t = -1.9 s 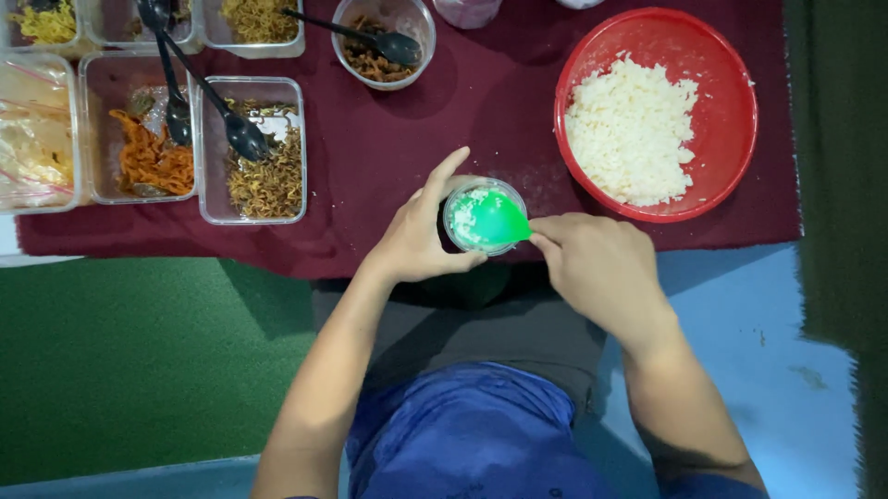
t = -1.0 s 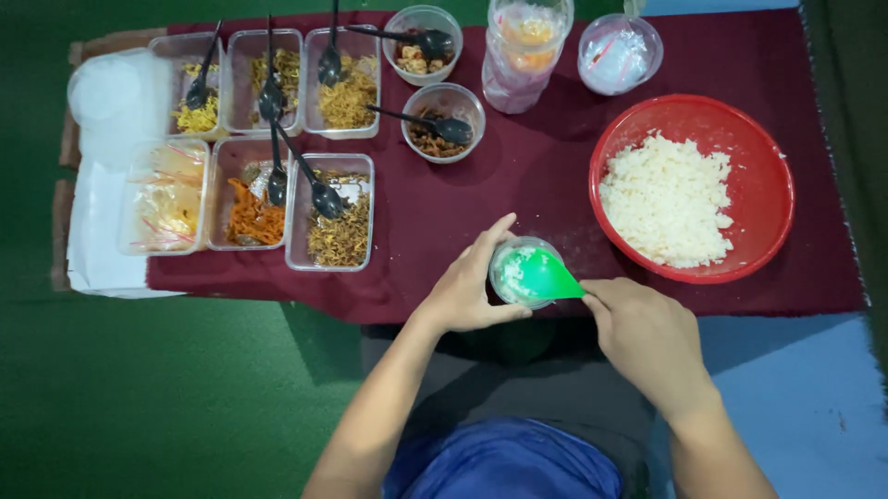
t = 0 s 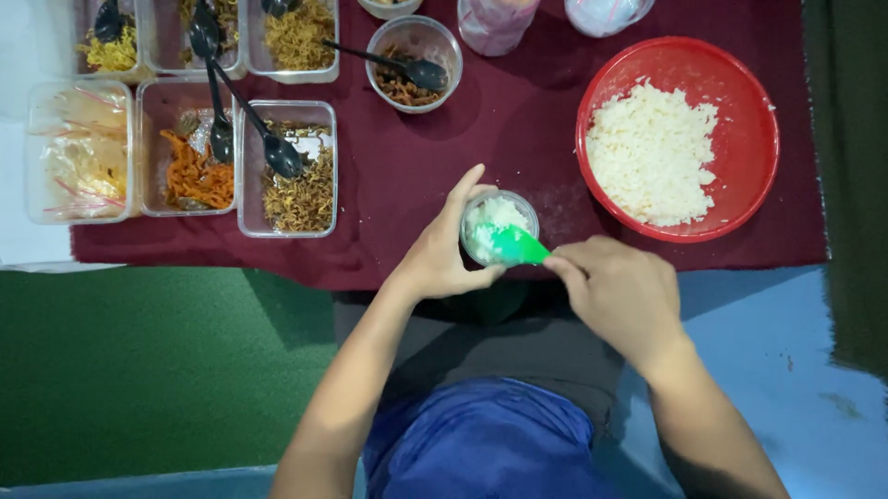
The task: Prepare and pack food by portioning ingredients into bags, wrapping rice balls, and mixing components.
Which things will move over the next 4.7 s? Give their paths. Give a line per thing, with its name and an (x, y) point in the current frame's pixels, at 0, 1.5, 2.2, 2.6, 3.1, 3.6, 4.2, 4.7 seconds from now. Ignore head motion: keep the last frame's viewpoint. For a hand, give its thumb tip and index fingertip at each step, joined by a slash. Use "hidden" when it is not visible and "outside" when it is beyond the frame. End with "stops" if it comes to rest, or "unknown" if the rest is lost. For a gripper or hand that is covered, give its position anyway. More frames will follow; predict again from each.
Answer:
green plastic rice spoon: (520, 245) (519, 233) (515, 226) (525, 233) (516, 240) (517, 228) (524, 221) (517, 219)
right hand: (548, 256)/(554, 255) (544, 254)/(548, 249) (544, 245)/(541, 236) (551, 257)/(556, 250) (545, 256)/(551, 256) (542, 249)/(543, 246) (552, 247)/(556, 243) (544, 238)/(548, 232)

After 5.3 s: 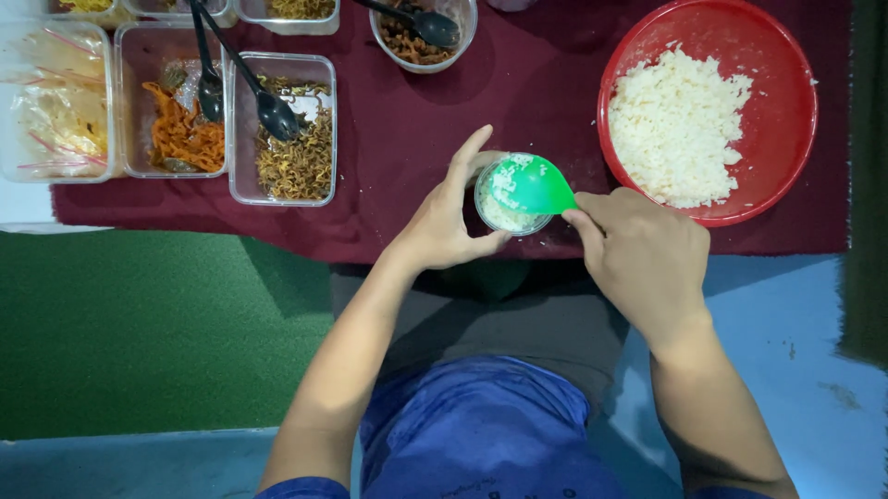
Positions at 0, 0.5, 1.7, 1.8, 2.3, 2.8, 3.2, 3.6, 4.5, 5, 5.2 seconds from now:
green plastic rice spoon: (544, 189) (545, 200) (538, 203) (532, 215) (538, 200) (527, 209) (527, 195) (524, 201) (519, 214) (517, 207) (514, 201)
right hand: (575, 210)/(574, 203) (577, 217)/(573, 211) (557, 234)/(558, 233) (557, 237)/(560, 237) (559, 225)/(561, 224) (552, 232)/(553, 231) (547, 219)/(552, 227) (549, 220)/(549, 226) (556, 229)/(552, 233) (558, 224)/(549, 225) (547, 221)/(541, 222)

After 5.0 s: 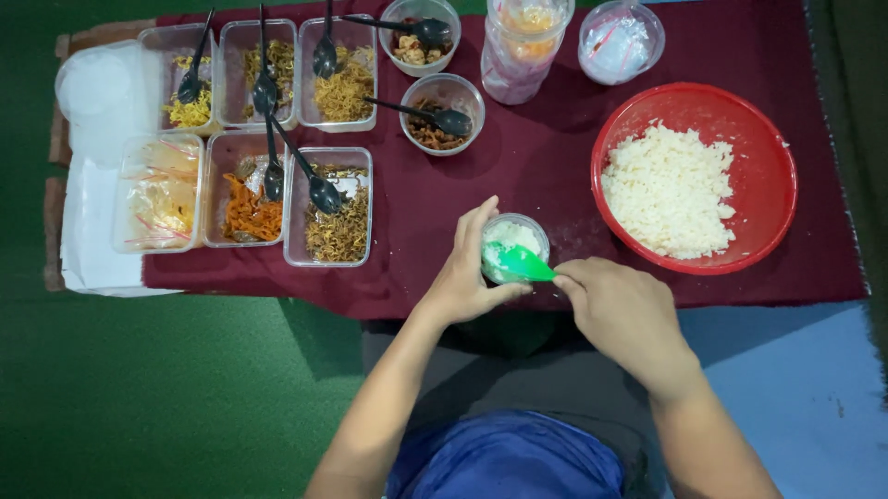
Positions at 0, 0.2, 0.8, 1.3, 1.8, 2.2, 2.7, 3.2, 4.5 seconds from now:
right hand: (563, 277)/(557, 279) (553, 275)/(549, 276) (554, 275)/(550, 273) (558, 273)/(549, 272) (558, 270)/(550, 264) (547, 276)/(546, 273) stops

